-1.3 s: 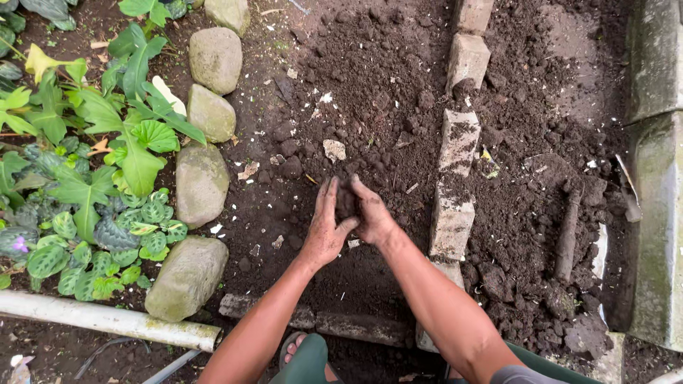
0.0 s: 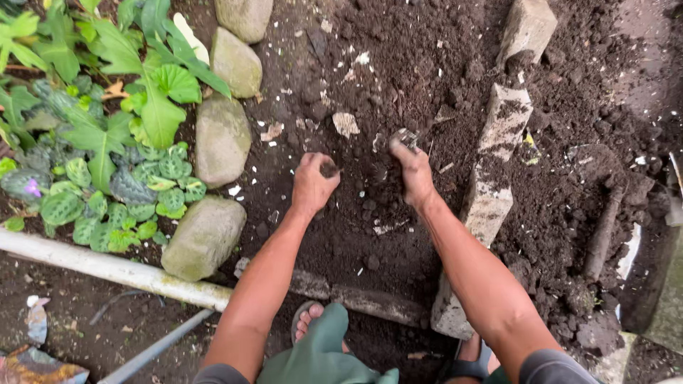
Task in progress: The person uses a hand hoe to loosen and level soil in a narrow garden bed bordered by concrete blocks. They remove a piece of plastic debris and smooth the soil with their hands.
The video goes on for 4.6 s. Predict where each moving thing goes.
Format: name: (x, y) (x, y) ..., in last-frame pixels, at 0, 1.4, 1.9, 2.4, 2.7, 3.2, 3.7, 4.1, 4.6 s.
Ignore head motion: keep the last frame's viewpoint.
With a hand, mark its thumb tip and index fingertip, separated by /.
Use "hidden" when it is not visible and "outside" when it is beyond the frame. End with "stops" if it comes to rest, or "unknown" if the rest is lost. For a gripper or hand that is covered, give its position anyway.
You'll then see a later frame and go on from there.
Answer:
pale speckled flat scrap: (345, 124) (345, 124) (345, 124) hidden hidden hidden (340, 172) (348, 194) (318, 230)
left hand: (341, 175)/(331, 161) (317, 164)/(319, 165) (295, 203)/(299, 182) (305, 190)/(291, 175) (321, 207)/(316, 182) (322, 183)/(303, 160) (327, 185)/(305, 153) (309, 181)/(303, 176) (307, 176)/(295, 170)
right hand: (389, 145)/(389, 150) (396, 169)/(404, 151) (320, 209)/(308, 186) (340, 135)/(342, 117) (316, 145)/(312, 107) (332, 121)/(334, 121) (348, 129)/(340, 117) (360, 150)/(352, 153) (349, 164)/(344, 153)

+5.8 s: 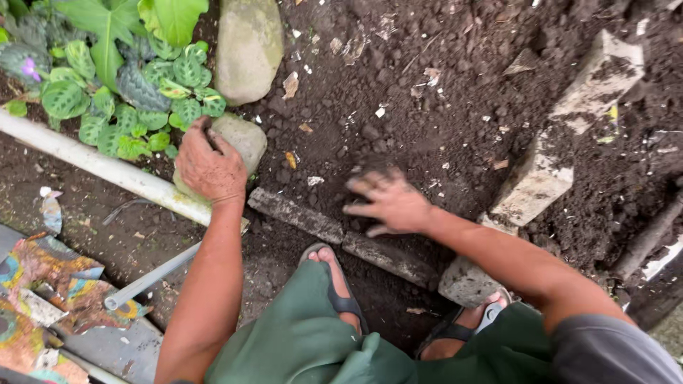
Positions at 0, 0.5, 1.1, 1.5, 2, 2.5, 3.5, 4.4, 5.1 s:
squarish dark soil clod: hidden hidden (350, 91) (350, 91) (350, 91) (350, 91) (350, 91) (331, 100) (313, 126)
left hand: (213, 134)/(206, 122) (214, 133)/(205, 120) (217, 132)/(207, 121) (222, 131)/(208, 116) (223, 130)/(213, 119) (223, 130)/(212, 119) (227, 135)/(217, 123) stops
right hand: (372, 226)/(359, 200) (348, 100)/(359, 69) (413, 214)/(408, 201) (396, 245)/(367, 232) (394, 233)/(380, 222) (381, 182)/(376, 183) (353, 169)/(351, 162) (327, 109)/(320, 97) (304, 113)/(298, 114)

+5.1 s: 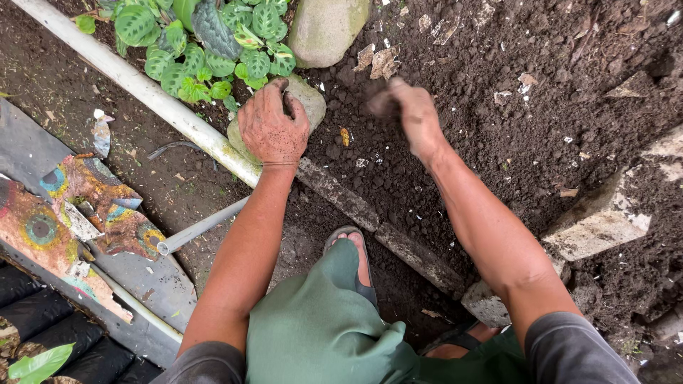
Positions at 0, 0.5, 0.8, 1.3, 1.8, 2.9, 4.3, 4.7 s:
left hand: (290, 98)/(280, 83) (290, 97)/(280, 84) (288, 97)/(281, 83) (288, 98)/(280, 84) (281, 103)/(275, 89) (271, 100)/(265, 94) (286, 96)/(276, 83) (287, 95)/(275, 82)
right hand: (376, 88)/(367, 87) (347, 106)/(346, 83) (355, 86)/(357, 75) (359, 198)/(336, 166) (451, 202)/(443, 165) (577, 79)/(562, 41) outside outside

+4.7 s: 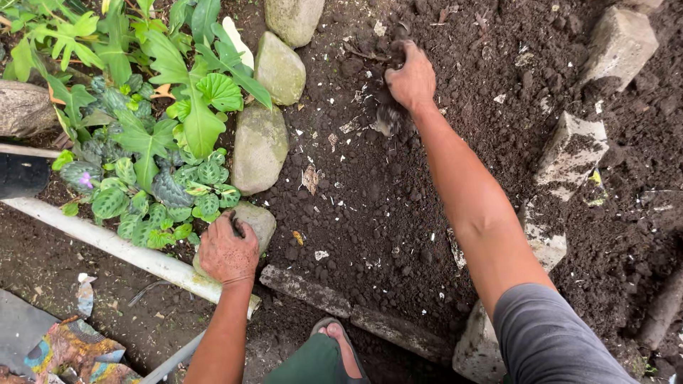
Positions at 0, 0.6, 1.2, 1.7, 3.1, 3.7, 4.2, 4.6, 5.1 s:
left hand: (239, 222)/(228, 214) (241, 222)/(230, 212) (237, 220)/(227, 215) (236, 221)/(227, 218) (247, 221)/(236, 216) (247, 218)/(235, 212) (264, 235)/(244, 203) (286, 109)/(257, 105) (366, 142)/(328, 89)
right hand: (381, 72)/(389, 52) (436, 101)/(432, 109) (455, 227)/(446, 194) (469, 169)/(477, 171) (307, 238)/(291, 223) (415, 207)/(404, 199) (474, 94)/(473, 84) (464, 99)/(455, 92) (426, 248)/(402, 222)

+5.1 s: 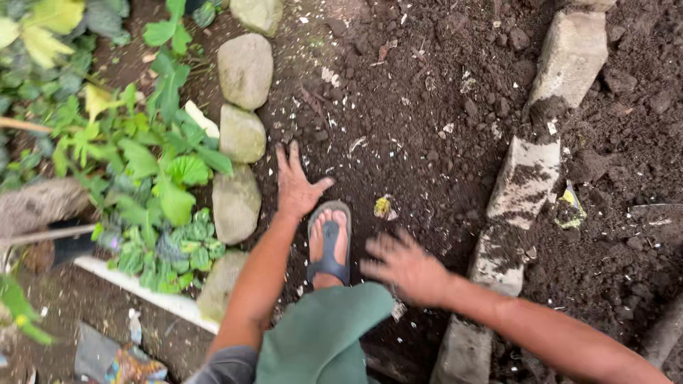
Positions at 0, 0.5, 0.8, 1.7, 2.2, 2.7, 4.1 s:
left hand: (332, 180)/(290, 139) (344, 76)/(332, 57) (341, 86)/(329, 71) (331, 30)/(330, 43) (374, 73)/(370, 73) (383, 37)/(378, 19) (390, 76)/(395, 67)
right hand: (395, 278)/(367, 256) (434, 82)/(471, 23) (383, 84)/(385, 50) (374, 47)/(372, 51) (411, 72)/(413, 82) (461, 31)/outside (409, 50)/(405, 54)

